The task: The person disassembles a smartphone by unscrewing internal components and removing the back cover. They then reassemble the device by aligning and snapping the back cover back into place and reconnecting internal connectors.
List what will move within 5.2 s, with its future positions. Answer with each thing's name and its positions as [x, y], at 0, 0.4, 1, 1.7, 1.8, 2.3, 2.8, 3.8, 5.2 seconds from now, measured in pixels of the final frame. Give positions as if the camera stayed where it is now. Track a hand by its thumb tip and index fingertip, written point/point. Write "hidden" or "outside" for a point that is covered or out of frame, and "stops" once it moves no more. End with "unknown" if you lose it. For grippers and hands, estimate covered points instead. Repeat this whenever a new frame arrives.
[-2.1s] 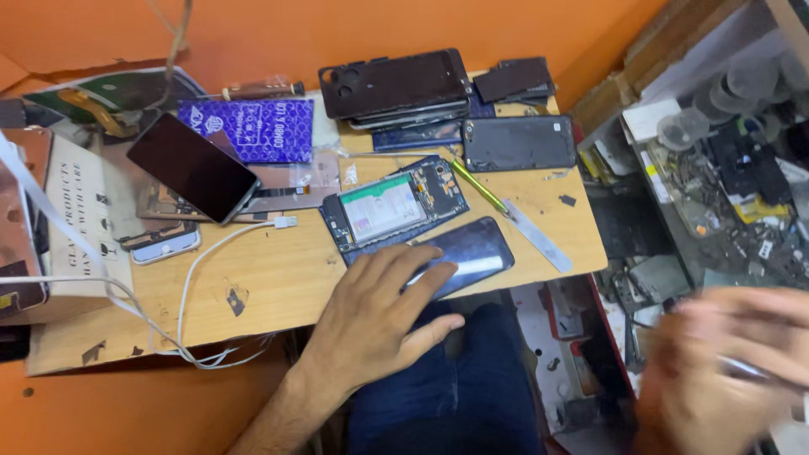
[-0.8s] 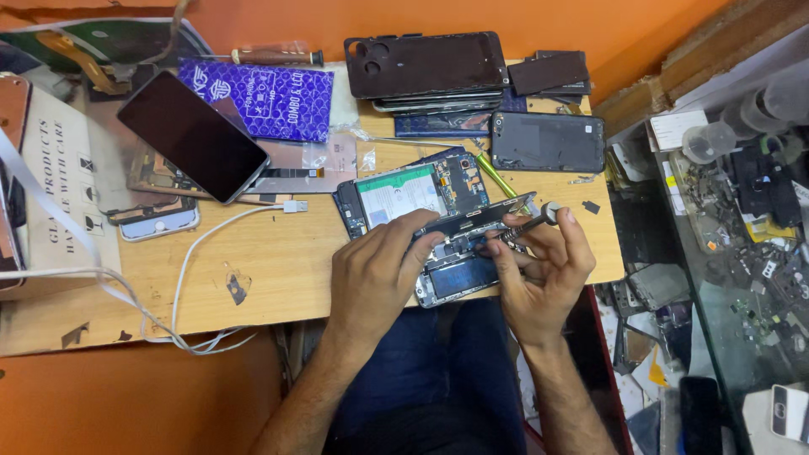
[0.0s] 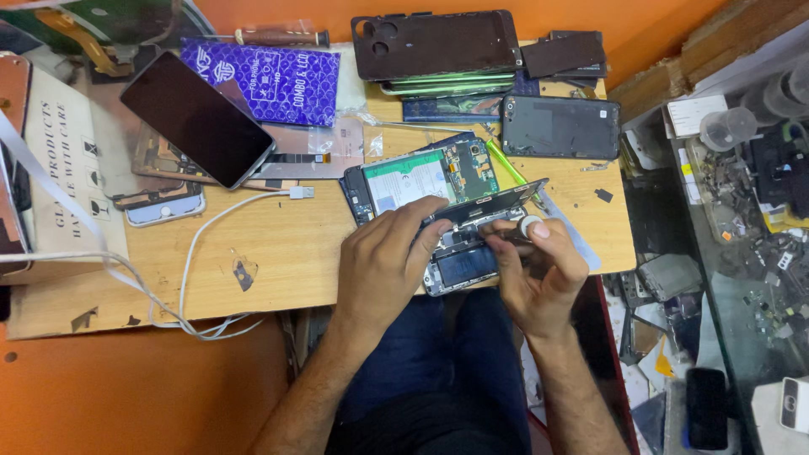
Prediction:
black smartphone screen panel: [487, 205] [538, 214] [589, 184] [496, 207] [492, 208] [476, 209] [474, 211] [469, 221] [482, 222]
precision screwdriver with silver cap: [508, 229] [570, 236] [630, 215] [590, 195] [583, 197] [524, 220] [494, 220] [481, 239] [501, 242]
left hand: [449, 232]/[441, 208] [485, 232]/[477, 207] [540, 207]/[529, 182] [462, 224]/[455, 204] [457, 226]/[450, 206] [443, 228]/[436, 208] [443, 227]/[436, 207] [440, 235]/[436, 216] [450, 238]/[444, 219]
right hand: [493, 245]/[540, 232] [553, 250]/[607, 226] [599, 220]/[672, 191] [544, 211]/[565, 181] [530, 218]/[557, 183] [500, 236]/[548, 209] [477, 236]/[525, 207] [467, 250]/[503, 237] [487, 256]/[533, 241]

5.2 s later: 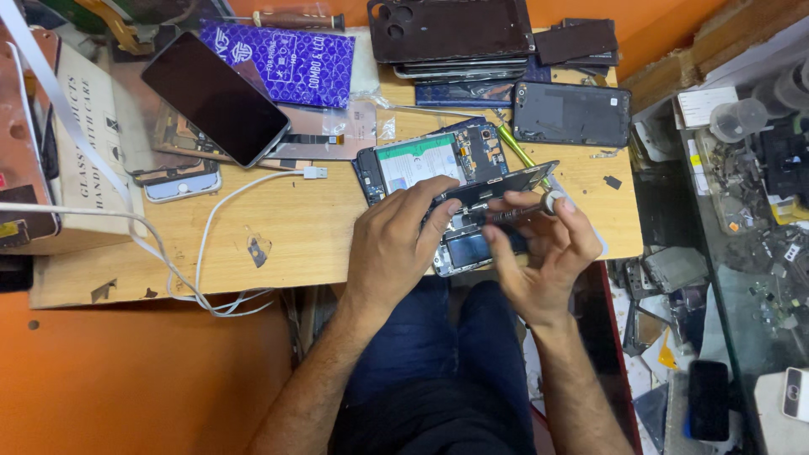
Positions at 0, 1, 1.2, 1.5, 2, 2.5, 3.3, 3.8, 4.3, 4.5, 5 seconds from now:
precision screwdriver with silver cap: [518, 212] [622, 174] [626, 184] [514, 203] [506, 209] [495, 226] [504, 215] [566, 209] [623, 169] [629, 166] [516, 209]
right hand: [501, 230]/[560, 209] [549, 197]/[605, 143] [568, 199]/[608, 160] [487, 226]/[564, 188] [481, 228]/[539, 202] [486, 232]/[533, 220] [495, 226]/[542, 206] [534, 213]/[635, 194] [556, 193]/[596, 144] [551, 195]/[602, 140] [487, 229]/[571, 196]

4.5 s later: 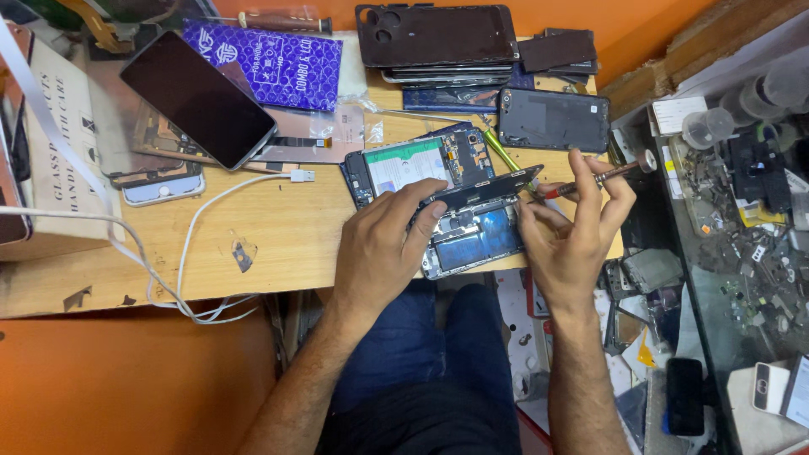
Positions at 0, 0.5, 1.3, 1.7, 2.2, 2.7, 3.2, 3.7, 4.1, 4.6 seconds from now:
precision screwdriver with silver cap: [594, 178] [492, 217] [476, 226] [473, 236] [480, 230] [495, 229] [597, 195] [601, 193] [598, 196] [485, 222]
right hand: [526, 203]/[570, 154] [467, 235]/[541, 206] [454, 244]/[505, 227] [472, 240]/[501, 233] [473, 234]/[510, 221] [478, 237]/[543, 227] [536, 212]/[587, 174] [535, 207]/[600, 165] [554, 206]/[598, 170] [457, 240]/[536, 215]

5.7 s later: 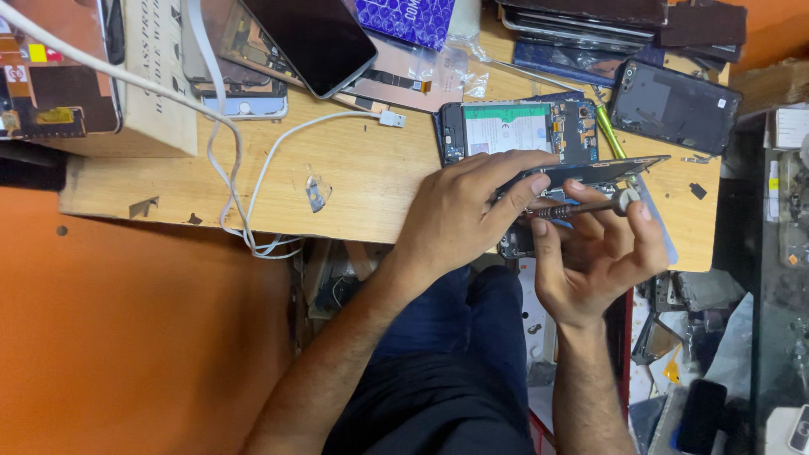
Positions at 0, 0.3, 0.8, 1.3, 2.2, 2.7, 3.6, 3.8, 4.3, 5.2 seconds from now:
black smartphone screen panel: [592, 173] [594, 171] [595, 170] [599, 168] [605, 167] stops
precision screwdriver with silver cap: [578, 209] [582, 205] [569, 220] [565, 215] [591, 207] [675, 193] [730, 172] [766, 184] [574, 214] [538, 217]
right hand: [544, 220]/[636, 208] [550, 217]/[646, 201] [537, 226]/[602, 221] [571, 216]/[618, 215] [556, 212]/[650, 198] [638, 203]/[761, 198] [631, 186]/[725, 136] [686, 188]/[740, 160] [579, 237]/[581, 224] [565, 233]/[575, 227]

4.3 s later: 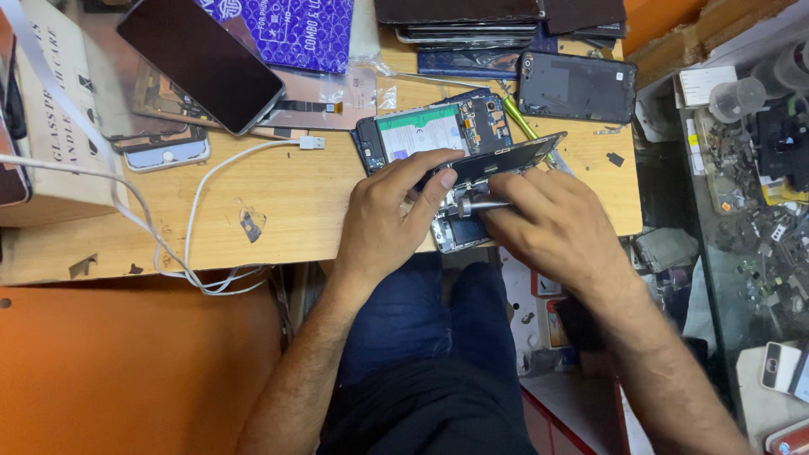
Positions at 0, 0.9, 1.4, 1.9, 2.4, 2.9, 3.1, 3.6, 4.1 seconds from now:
precision screwdriver with silver cap: [489, 205] [461, 213] [462, 209] [468, 207] [469, 208] [510, 195] [651, 149] [592, 231] [474, 240]
thin dark metal connector bracket: hidden hidden hidden hidden hidden [479, 195] [592, 162] [591, 170] [591, 170]
right hand: [498, 226]/[496, 214] [488, 224]/[495, 217] [497, 212]/[501, 212] [499, 224]/[493, 214] [492, 225]/[485, 214] [514, 216]/[519, 201] [604, 174]/[620, 168] [563, 208]/[595, 187] [475, 245]/[455, 210]

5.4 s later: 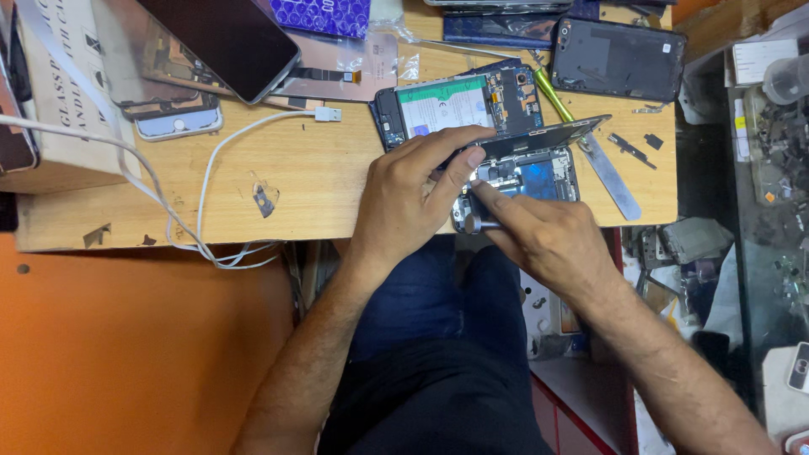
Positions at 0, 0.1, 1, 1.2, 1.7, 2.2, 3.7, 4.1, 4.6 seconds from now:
precision screwdriver with silver cap: [487, 225] [484, 228] [520, 183] [522, 181] [514, 179] [528, 181] [552, 209] [552, 206] [589, 159]
right hand: [491, 237]/[479, 186] [492, 239]/[478, 188] [507, 196]/[517, 180] [508, 195]/[518, 178] [507, 195]/[517, 178] [512, 199]/[518, 182] [530, 225]/[504, 189] [532, 222]/[504, 187] [545, 182]/[551, 158]

